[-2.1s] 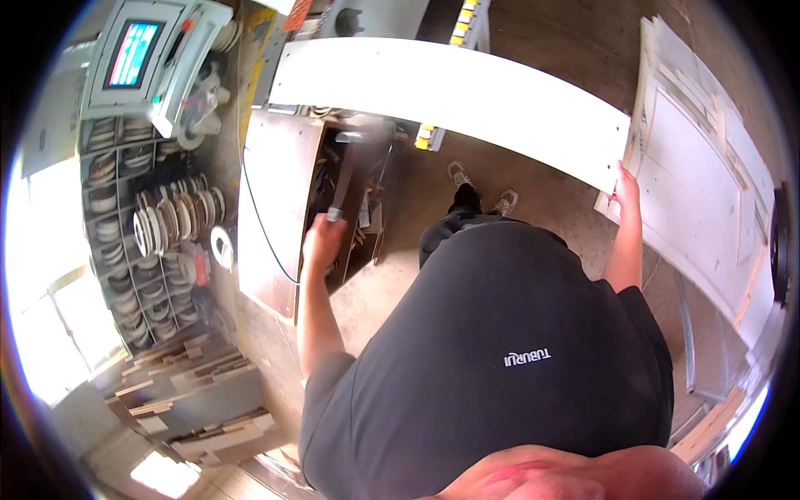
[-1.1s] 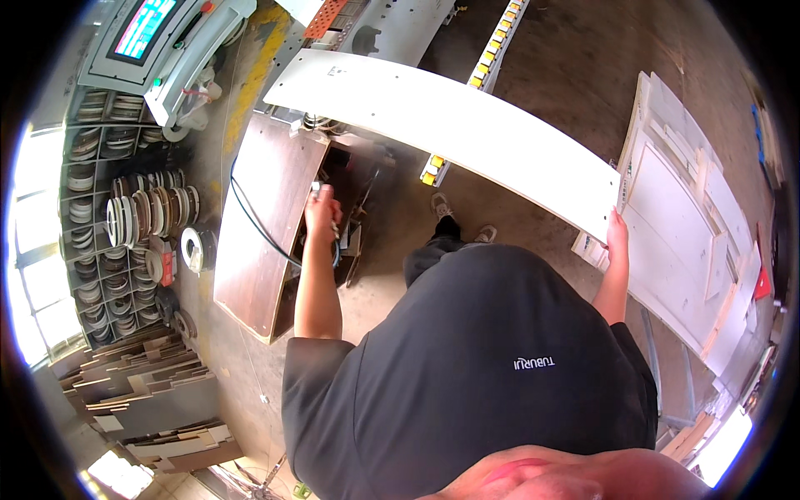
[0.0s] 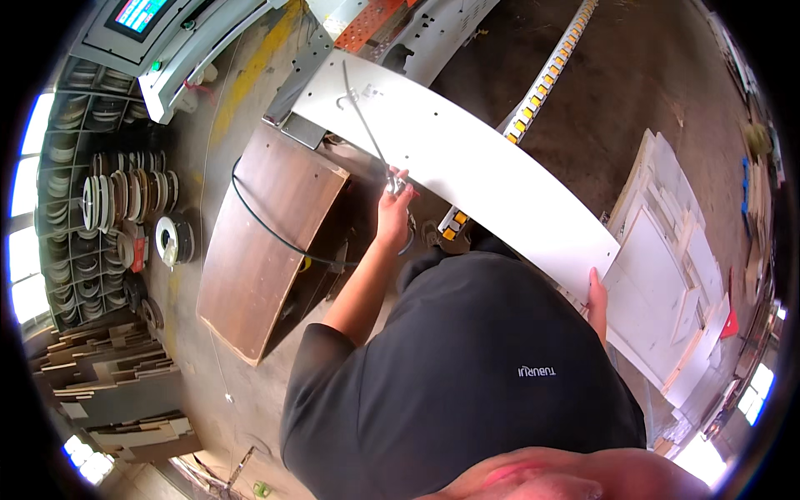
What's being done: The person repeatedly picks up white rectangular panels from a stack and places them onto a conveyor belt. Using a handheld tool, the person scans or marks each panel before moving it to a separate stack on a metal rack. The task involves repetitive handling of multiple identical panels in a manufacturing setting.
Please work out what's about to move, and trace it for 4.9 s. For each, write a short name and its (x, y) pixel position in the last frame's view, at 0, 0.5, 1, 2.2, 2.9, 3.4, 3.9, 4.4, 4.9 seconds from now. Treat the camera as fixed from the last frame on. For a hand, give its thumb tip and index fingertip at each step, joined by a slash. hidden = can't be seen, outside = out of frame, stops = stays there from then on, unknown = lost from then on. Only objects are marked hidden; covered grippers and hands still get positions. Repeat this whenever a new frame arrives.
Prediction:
long-nozzle air gun with hose: (379, 152) (434, 83) (525, 58) (514, 270) (245, 142) (183, 116) hidden hidden hidden
long white panel: (468, 162) (500, 129) (528, 99) outside stops
left hand: (410, 186)/(407, 171) (448, 128)/(445, 116) (488, 101)/(487, 98) (454, 249)/(450, 237) (264, 137)/(267, 129) (201, 107)/(195, 107) (251, 96)/(249, 100) (542, 180)/(554, 177) (616, 222)/(612, 223)
right hand: (595, 269)/(588, 278) (617, 226)/(613, 241) (627, 191)/(623, 204) (590, 313)/(582, 304) (540, 279)/(532, 294) (549, 296)/(545, 305) (532, 311)/(525, 316) (555, 297)/(550, 300) (607, 296)/(602, 296)

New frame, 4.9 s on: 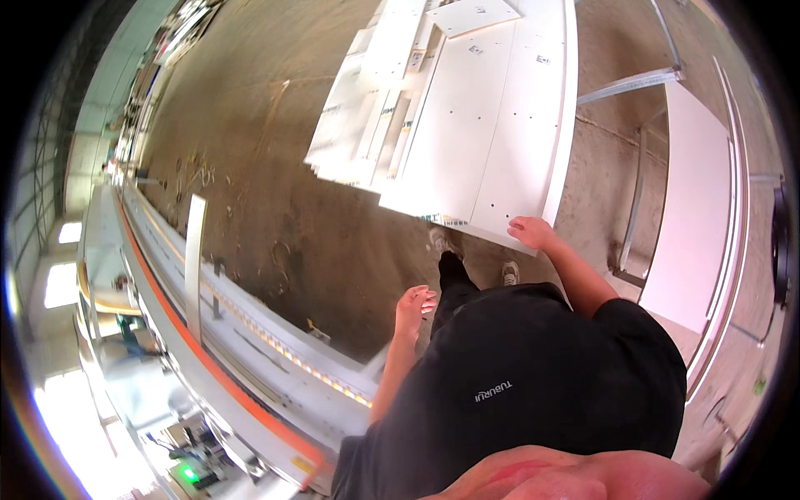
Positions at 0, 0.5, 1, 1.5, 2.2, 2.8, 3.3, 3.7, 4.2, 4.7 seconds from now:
small white drilled panel: (475, 16) (475, 16) (468, 19) (472, 30) (403, 136) (370, 291) (358, 418) (381, 440) (384, 466) (357, 459)
left hand: (423, 294)/(427, 288) (432, 152)/(437, 155) (448, 44)/(449, 45) (467, 63)/(463, 63) (376, 182)/(376, 181) (382, 323)/(375, 318) (405, 408)/(409, 419) (418, 443)/(423, 441) (408, 461)/(410, 452) (376, 453)/(376, 445)
right hand: (512, 231)/(514, 226) (487, 175)/(511, 160) (473, 179)/(506, 166) (473, 178)/(506, 165) (470, 160)/(480, 146) (384, 229)/(379, 229) (334, 379)/(307, 366) (355, 374)/(341, 361) (433, 343)/(422, 330) (490, 316)/(486, 299)

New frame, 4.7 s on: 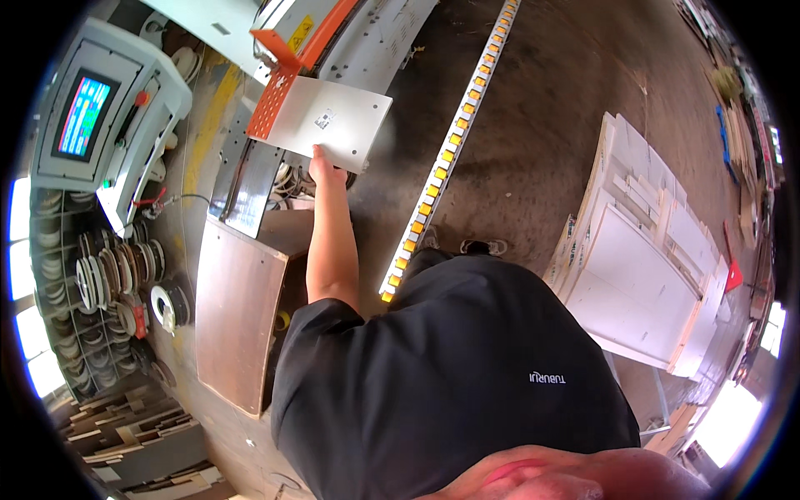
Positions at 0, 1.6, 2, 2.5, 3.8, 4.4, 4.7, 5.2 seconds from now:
notched white panel: (685, 229) (685, 229) (685, 229) (684, 228) (569, 192) (441, 165) (412, 151) (406, 136)
left hand: (314, 145)/(322, 141) (625, 203)/(619, 204) (653, 211)/(651, 213) (644, 210)/(642, 209) (407, 166)/(428, 158) (335, 170)/(331, 165) (344, 169)/(316, 171) (346, 157)/(322, 152)
right hand: (530, 290)/(535, 281) (559, 284)/(549, 289) (553, 275)/(542, 276) (557, 273)/(547, 275) (628, 248)/(613, 241) (566, 224)/(552, 224) (526, 228)/(524, 239) (518, 219)/(518, 222)

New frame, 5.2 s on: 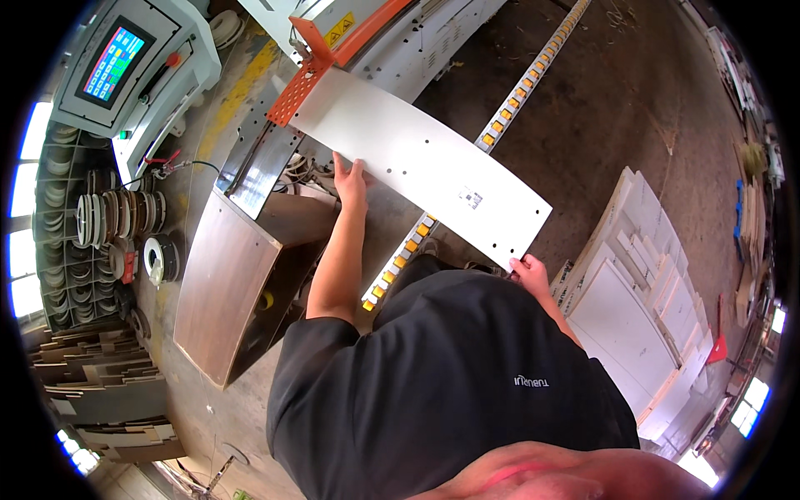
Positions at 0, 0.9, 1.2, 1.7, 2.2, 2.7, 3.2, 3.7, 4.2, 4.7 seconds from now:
notched white panel: (422, 157) (604, 7) stops
squarish white drilled panel: hidden hidden (678, 309) (678, 309) (678, 309) (676, 310) (679, 287) (688, 257) (669, 239) (595, 213)
left hand: (361, 161)/(339, 151) (504, 191)/(504, 192) (552, 233)/(550, 234) (609, 253)/(603, 253) (656, 268)/(654, 263) (669, 285)/(673, 271) (661, 258)/(659, 250) (654, 231)/(651, 229) (607, 222)/(597, 218) (506, 230)/(492, 229)
right hand: (513, 259)/(512, 262) (547, 292)/(542, 292) (564, 322)/(556, 326) (576, 324)/(572, 326) (595, 297)/(585, 315) (602, 295)/(587, 314) (602, 295)/(587, 313) (600, 304)/(589, 313) (667, 271)/(672, 266) (606, 201)/(617, 186)

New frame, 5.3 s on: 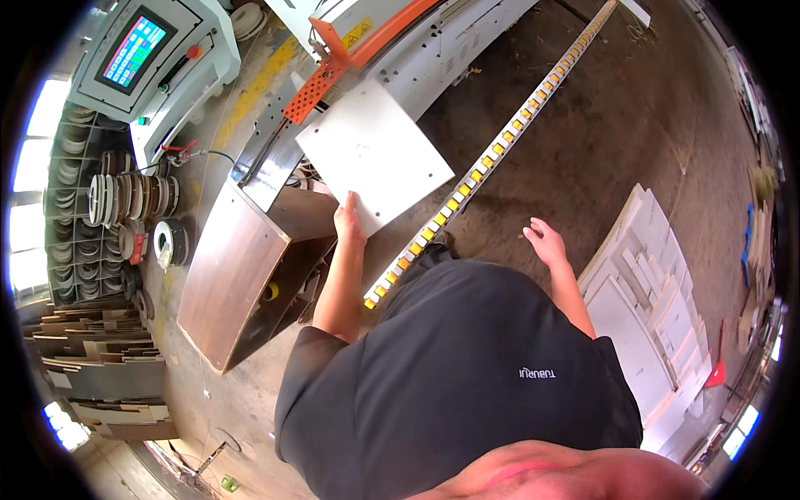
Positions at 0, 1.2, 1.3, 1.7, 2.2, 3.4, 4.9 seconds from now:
squarish white drilled panel: (372, 155) (498, 91) stops
small white rectangular panel: (678, 319) (678, 319) (678, 319) (678, 319) (678, 319) (677, 296) (577, 198)
left hand: (350, 193)/(357, 194) (452, 138)/(441, 128) (524, 181)/(521, 164) (613, 258)/(614, 250) (626, 266)/(623, 262) (664, 267)/(661, 261) (513, 218)/(506, 219)
right hand: (527, 231)/(534, 220) (566, 291)/(559, 289) (593, 284)/(583, 278) (641, 293)/(628, 271) (527, 341)/(514, 339) (539, 302)/(526, 293) (601, 262)/(611, 254)

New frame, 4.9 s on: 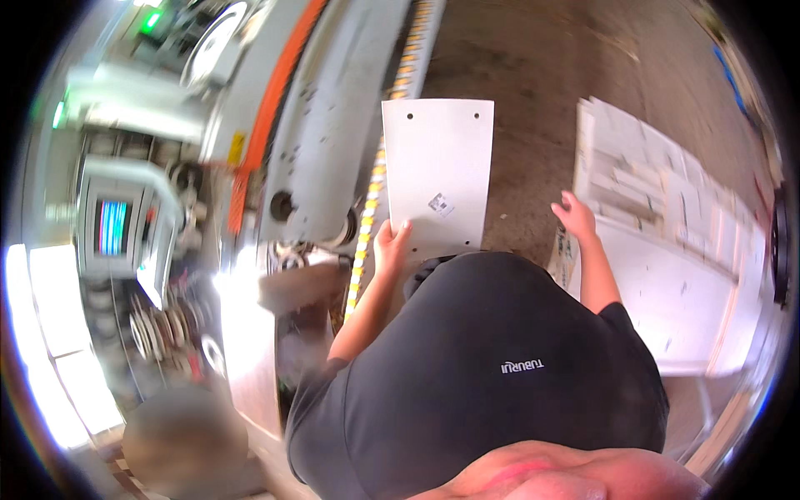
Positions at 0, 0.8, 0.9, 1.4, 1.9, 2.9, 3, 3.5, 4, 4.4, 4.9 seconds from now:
small white rectangular panel: (438, 175) (274, 231) (273, 227) (291, 179) (306, 145) hidden hidden hidden hidden hidden hidden
small narrow white strips: (696, 240) (696, 240) (696, 240) (696, 240) (696, 240) (696, 240) (696, 240) (715, 249) (694, 238) (605, 295) (527, 394)
left hand: (409, 223)/(407, 226) (287, 255)/(295, 250) (286, 251)/(294, 245) (291, 200)/(301, 199) (370, 161)/(365, 154) (666, 237)/(672, 229) (672, 238)/(678, 228) (698, 247)/(706, 241) (681, 232)/(685, 223) (593, 278)/(602, 277) (524, 374)/(531, 382)
right hand: (554, 207)/(565, 192) (487, 252)/(494, 242) (490, 260)/(496, 251) (496, 288)/(503, 282) (533, 300)/(536, 299) (595, 289)/(591, 307) (596, 289)/(591, 306) (599, 288)/(590, 304) (600, 286)/(592, 302) (606, 325)/(598, 317) (507, 396)/(522, 396)

